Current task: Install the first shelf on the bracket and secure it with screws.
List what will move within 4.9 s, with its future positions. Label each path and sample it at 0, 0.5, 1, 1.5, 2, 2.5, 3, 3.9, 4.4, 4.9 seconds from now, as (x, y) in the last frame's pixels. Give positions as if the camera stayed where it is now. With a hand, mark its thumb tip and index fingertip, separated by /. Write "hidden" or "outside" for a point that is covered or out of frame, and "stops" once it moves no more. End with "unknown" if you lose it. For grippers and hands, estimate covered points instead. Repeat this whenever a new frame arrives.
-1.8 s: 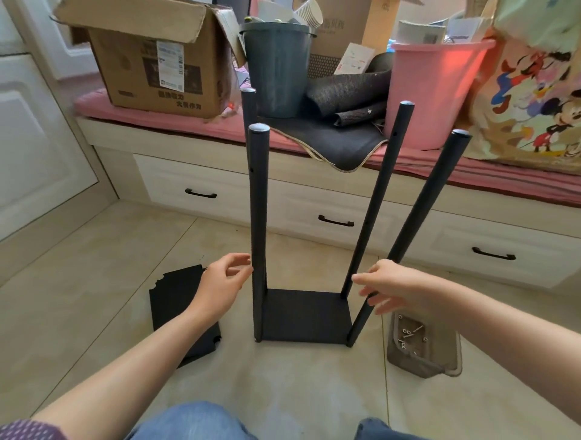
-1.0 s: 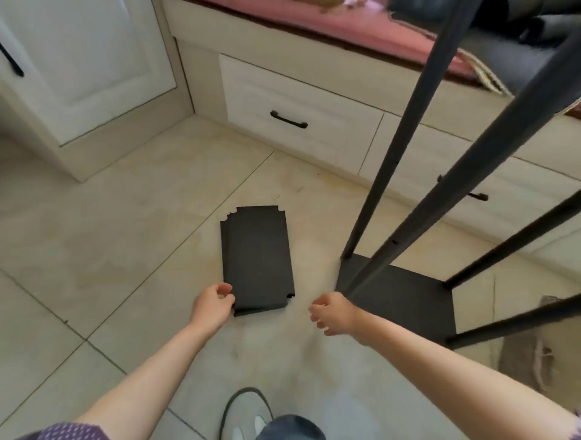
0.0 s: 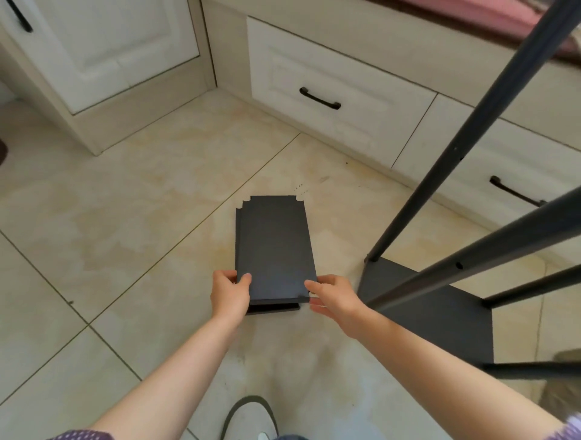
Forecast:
black notched shelf panel: (276, 248) (277, 231) (286, 212) hidden hidden hidden hidden outside outside outside
left hand: (246, 274)/(237, 275) (237, 265)/(221, 262) (144, 163)/(187, 180) outside/(279, 67) unknown
right hand: (307, 281)/(309, 284) (316, 261)/(326, 256) (522, 229)/(462, 254) unknown

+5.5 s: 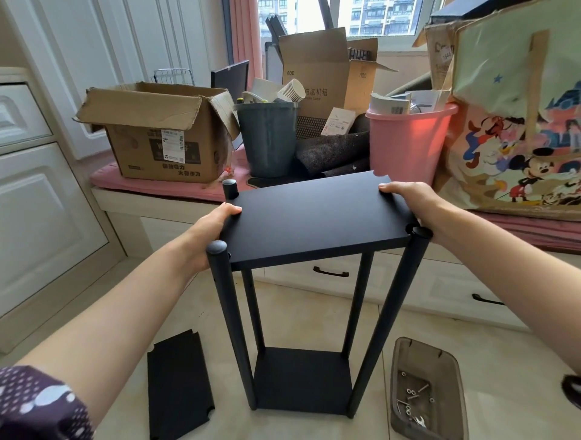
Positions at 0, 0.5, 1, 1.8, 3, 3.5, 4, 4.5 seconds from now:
black notched shelf panel: (314, 218) (316, 220) (314, 217) (313, 227) (310, 276) (310, 286) (309, 291) (309, 305)
left hand: (242, 208)/(246, 220) (243, 211)/(241, 223) (244, 205)/(244, 214) (245, 222)/(245, 231) (252, 266)/(249, 269) (252, 277)/(251, 277) (252, 283)/(251, 283) (256, 295)/(253, 292)
right hand: (379, 184)/(393, 196) (378, 201)/(378, 209) (375, 196)/(376, 211) (375, 208)/(370, 214) (365, 253)/(364, 269) (365, 263)/(361, 278) (365, 267)/(360, 285) (362, 285)/(358, 302)

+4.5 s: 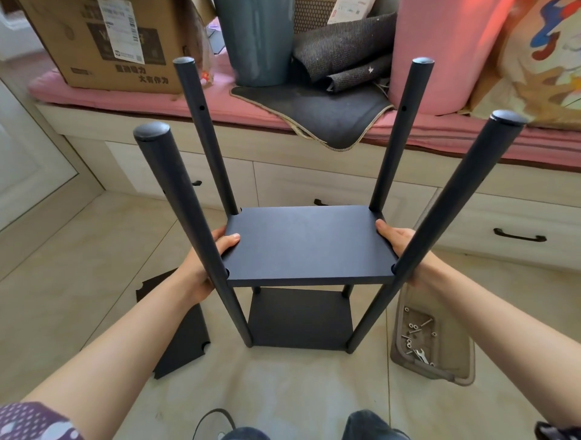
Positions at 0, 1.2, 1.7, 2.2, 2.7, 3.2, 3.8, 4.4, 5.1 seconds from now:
black notched shelf panel: (309, 243) (308, 252) (293, 254) (294, 257) (300, 247) (301, 246) (308, 250) (314, 251) (315, 256)
black four-post rack frame: (306, 254) (308, 266) (299, 277) (306, 286) (310, 275) (309, 270) (325, 276) (343, 282) (343, 291)
translucent plastic hardware bin: (432, 334) (432, 334) (432, 334) (432, 334) (432, 334) (432, 334) (432, 334) (434, 336) (391, 369)
left hand: (242, 233)/(240, 229) (213, 258)/(224, 258) (340, 333)/(332, 278) (367, 341)/(364, 284) (359, 329)/(357, 280) (303, 274)/(291, 278) (340, 288)/(346, 287) (342, 286)/(354, 289) (341, 288)/(354, 289)
right hand: (377, 220)/(368, 239) (382, 242)/(375, 252) (376, 268)/(357, 280) (353, 276)/(348, 268) (353, 264)/(346, 256) (351, 265)/(345, 258) (380, 267)/(367, 274) (404, 371)/(398, 365) (368, 373)/(368, 375)

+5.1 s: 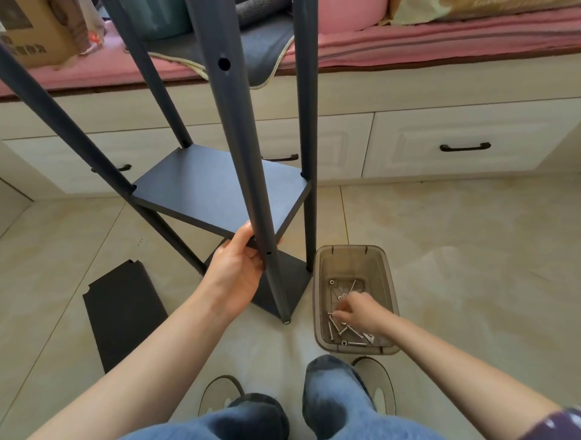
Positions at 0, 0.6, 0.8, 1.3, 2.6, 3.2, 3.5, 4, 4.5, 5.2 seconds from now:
black notched shelf panel: (219, 192) (224, 194) (220, 194) (210, 193) (214, 209) stops
black four-post rack frame: (229, 210) (232, 211) (227, 212) (217, 213) (221, 226) stops
silver screw: hidden hidden (334, 294) (290, 265) (314, 265) (307, 266) (306, 262) stops
left hand: (257, 221)/(275, 221) (257, 223)/(274, 223) (257, 221)/(273, 220) (254, 226)/(271, 226) (272, 230)/(272, 240) (271, 228)/(278, 234) (273, 230)/(276, 237) (273, 230)/(283, 234) (273, 230)/(276, 235) (273, 230)/(275, 234)
right hand: (330, 313)/(332, 316) (335, 310)/(329, 301) (331, 297)/(333, 295) (289, 269)/(301, 271) (314, 279)/(328, 280) (303, 276)/(315, 276) (303, 272)/(316, 274) (299, 268)/(311, 268) (305, 266)/(317, 271) (310, 268)/(306, 261)

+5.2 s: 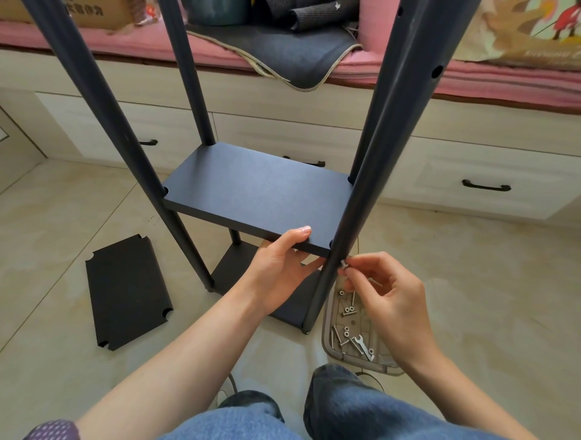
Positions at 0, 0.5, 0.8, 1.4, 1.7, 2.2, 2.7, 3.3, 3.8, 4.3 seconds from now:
left hand: (315, 229)/(316, 233) (315, 231)/(320, 235) (314, 230)/(321, 231) (313, 228)/(323, 231) (315, 229)/(321, 233) (313, 228)/(321, 227) (311, 225)/(318, 226) (316, 223)/(318, 222) (312, 225)/(326, 222) (313, 224)/(325, 224)
right hand: (345, 273)/(345, 265) (346, 271)/(345, 268) (347, 270)/(346, 274) (342, 264)/(342, 268) (341, 267)/(346, 267) (338, 265)/(346, 276) (339, 265)/(348, 276) (342, 261)/(343, 265) (339, 262)/(346, 270) (340, 253)/(349, 268)

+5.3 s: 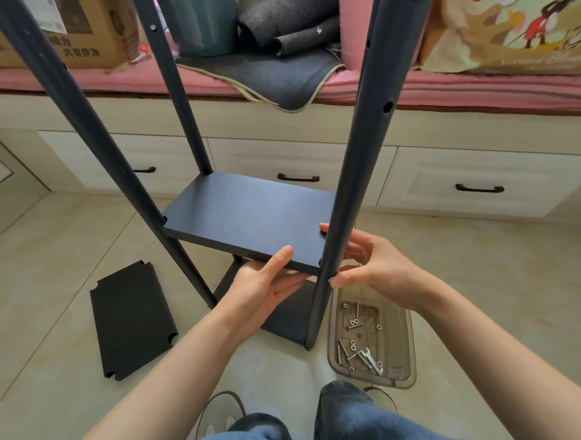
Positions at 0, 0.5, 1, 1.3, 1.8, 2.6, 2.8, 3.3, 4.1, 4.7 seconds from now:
black notched shelf panel: (252, 220) (245, 223) (248, 224) (246, 220) (248, 217) (255, 221) (258, 221) (270, 226) (267, 224) (224, 210)
black four-post rack frame: (257, 236) (252, 241) (254, 240) (252, 237) (252, 236) (260, 239) (264, 239) (276, 241) (275, 239) (233, 224)
silver screw: (331, 280) (316, 293) hidden hidden hidden hidden hidden hidden hidden hidden
small silver nut: hidden hidden hidden hidden hidden hidden hidden hidden (370, 273) (324, 202)
left hand: (292, 246)/(292, 242) (329, 300)/(322, 242) (328, 290)/(326, 259) (324, 290)/(320, 251) (320, 293)/(321, 238) (319, 293)/(319, 242) (315, 295)/(319, 245) (322, 297)/(329, 260) (325, 289)/(329, 241) (285, 250)/(281, 218)
right hand: (329, 284)/(318, 228) (314, 294)/(306, 241) (332, 234)/(328, 232) (310, 230)/(305, 234) (305, 230)/(294, 227) (366, 338)/(361, 336) (356, 344)/(356, 336) (369, 329)/(364, 325) (368, 270)/(362, 275) (324, 195)/(311, 202)

